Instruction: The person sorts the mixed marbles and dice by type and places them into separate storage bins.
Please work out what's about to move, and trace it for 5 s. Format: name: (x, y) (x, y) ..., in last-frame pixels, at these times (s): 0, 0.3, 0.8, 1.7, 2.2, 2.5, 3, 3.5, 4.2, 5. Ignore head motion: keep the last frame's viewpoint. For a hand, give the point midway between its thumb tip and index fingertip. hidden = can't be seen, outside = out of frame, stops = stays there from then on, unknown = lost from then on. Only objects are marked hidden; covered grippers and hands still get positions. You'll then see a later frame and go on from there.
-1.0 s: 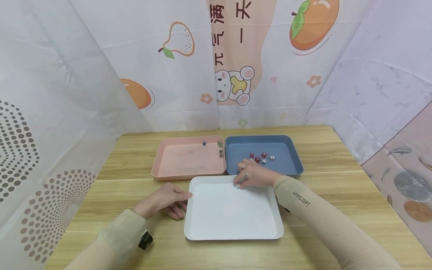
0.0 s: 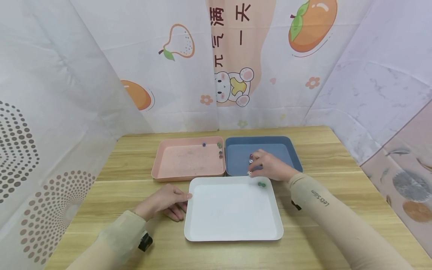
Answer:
white die: (250, 173) (255, 170) (262, 167) stops
left hand: (188, 203) (188, 204) (188, 204) (188, 203) (189, 184) (212, 177) (246, 181) (257, 185) (263, 189) (265, 190)
right hand: (248, 177) (255, 173) (262, 169) (263, 166) (272, 171) (276, 182) (274, 191) stops

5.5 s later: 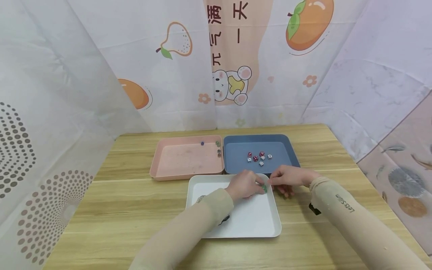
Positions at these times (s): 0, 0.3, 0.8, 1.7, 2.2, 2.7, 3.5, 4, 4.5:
green glass marble: (265, 191) (265, 191) (265, 191) (265, 195) (265, 195) (264, 195) (261, 195) (257, 193) (251, 187)
left hand: (264, 191) (264, 192) (264, 195) (264, 196) (266, 195) (266, 194) (262, 194) (258, 193) (253, 191)

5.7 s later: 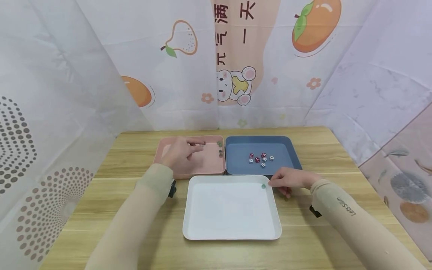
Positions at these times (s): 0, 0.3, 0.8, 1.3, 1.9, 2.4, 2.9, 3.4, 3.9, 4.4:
green glass marble: (203, 146) (196, 145) (192, 147) (192, 154) (192, 153) (199, 149) (209, 143) stops
left hand: (201, 148) (195, 145) (190, 150) (191, 155) (189, 153) (202, 155) (245, 181) (257, 186) (259, 188) (262, 189)

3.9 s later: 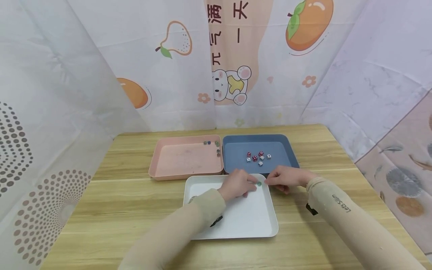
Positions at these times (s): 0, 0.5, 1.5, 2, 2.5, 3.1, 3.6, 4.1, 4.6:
green glass marble: (259, 183) (260, 185) (260, 184) (242, 171) (214, 151) (201, 147) (194, 148) (191, 151) (190, 154)
left hand: (257, 187) (259, 187) (258, 185) (242, 173) (214, 154) (200, 150) (192, 150) (189, 152) (189, 155)

